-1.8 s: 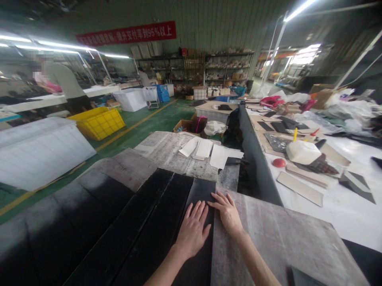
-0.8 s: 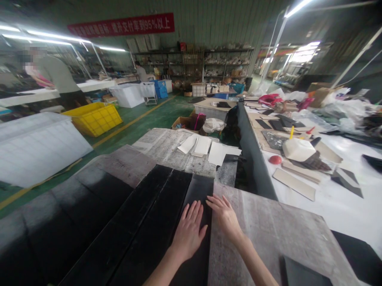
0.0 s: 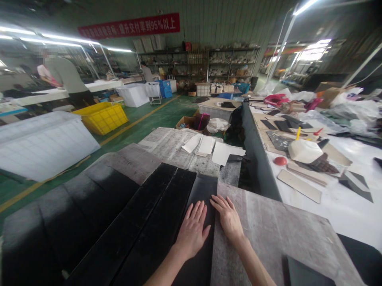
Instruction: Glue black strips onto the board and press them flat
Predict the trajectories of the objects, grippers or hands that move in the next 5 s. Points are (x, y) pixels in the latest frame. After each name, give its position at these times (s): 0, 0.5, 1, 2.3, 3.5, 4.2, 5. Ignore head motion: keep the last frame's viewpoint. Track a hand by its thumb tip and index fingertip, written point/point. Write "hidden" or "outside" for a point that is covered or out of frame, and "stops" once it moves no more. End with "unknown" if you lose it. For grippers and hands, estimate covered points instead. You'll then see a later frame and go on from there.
left hand: (209, 226)/(208, 207) (208, 228)/(208, 208) (208, 228)/(208, 208) (205, 235)/(207, 216) (204, 236)/(206, 217) (202, 240)/(205, 221) (201, 241)/(205, 222)
right hand: (221, 210)/(210, 200) (221, 210)/(210, 200) (221, 218)/(210, 207) (221, 218)/(210, 206) (221, 226)/(208, 215) (222, 225)/(209, 215) (224, 223)/(213, 214)

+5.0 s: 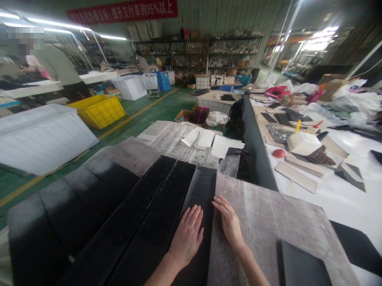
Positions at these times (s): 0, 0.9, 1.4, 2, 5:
right hand: (222, 211)/(211, 203) (220, 213)/(208, 204) (216, 215)/(206, 208) (216, 214)/(205, 207) (213, 225)/(204, 217)

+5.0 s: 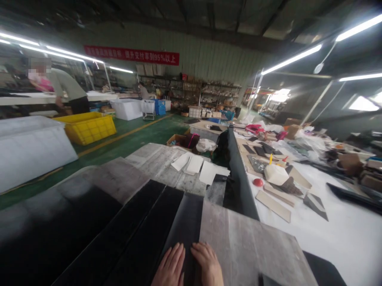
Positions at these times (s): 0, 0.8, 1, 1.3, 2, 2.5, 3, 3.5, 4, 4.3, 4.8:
left hand: (178, 268)/(189, 251) (179, 274)/(186, 249) (179, 274)/(186, 249) (179, 274)/(186, 249) (179, 279)/(185, 253) (176, 284)/(184, 257) (175, 285)/(184, 258) (174, 285)/(183, 257) outside/(183, 255) outside/(182, 256) (185, 275)/(185, 241)
right hand: (197, 259)/(188, 249) (196, 241)/(196, 242) (196, 240)/(196, 243) (191, 245)/(196, 243) (192, 245)/(196, 242) (192, 246)/(196, 242) (192, 245)/(196, 242) (197, 245)/(193, 241) (196, 244)/(192, 243) (196, 245)/(193, 243) (196, 243)/(193, 234)

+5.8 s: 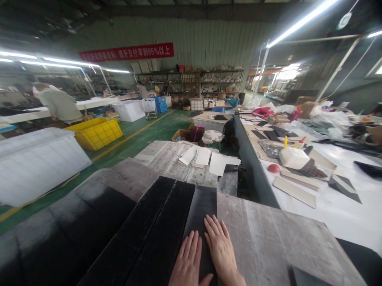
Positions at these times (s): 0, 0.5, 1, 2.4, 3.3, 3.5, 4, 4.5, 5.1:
left hand: (208, 272)/(202, 238) (209, 273)/(201, 238) (207, 275)/(201, 238) (212, 236)/(208, 214) (212, 236)/(207, 215) (212, 237)/(208, 215) (206, 238)/(205, 218) (210, 250)/(205, 225) (210, 250)/(205, 224)
right hand: (207, 234)/(203, 219) (205, 221)/(203, 208) (210, 212)/(207, 202) (213, 212)/(207, 205) (213, 212)/(207, 205) (213, 212)/(207, 205) (213, 212)/(207, 204) (213, 212)/(207, 205) (212, 228)/(208, 217)

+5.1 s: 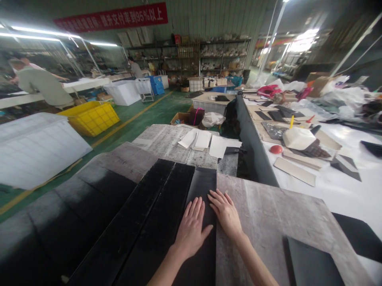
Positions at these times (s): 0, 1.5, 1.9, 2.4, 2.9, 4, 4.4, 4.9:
left hand: (209, 224)/(205, 202) (207, 235)/(203, 212) (203, 237)/(201, 215) (201, 257)/(202, 232) (199, 271)/(202, 245) (201, 276)/(202, 248) stops

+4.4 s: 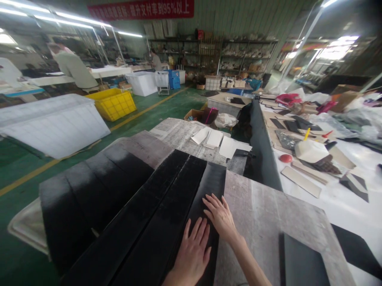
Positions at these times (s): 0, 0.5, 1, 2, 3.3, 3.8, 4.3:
loose long black strip: (305, 264) (305, 264) (305, 264) outside hidden hidden hidden
right hand: (207, 210)/(203, 197) (203, 210)/(200, 197) (218, 211)/(217, 200) outside unknown

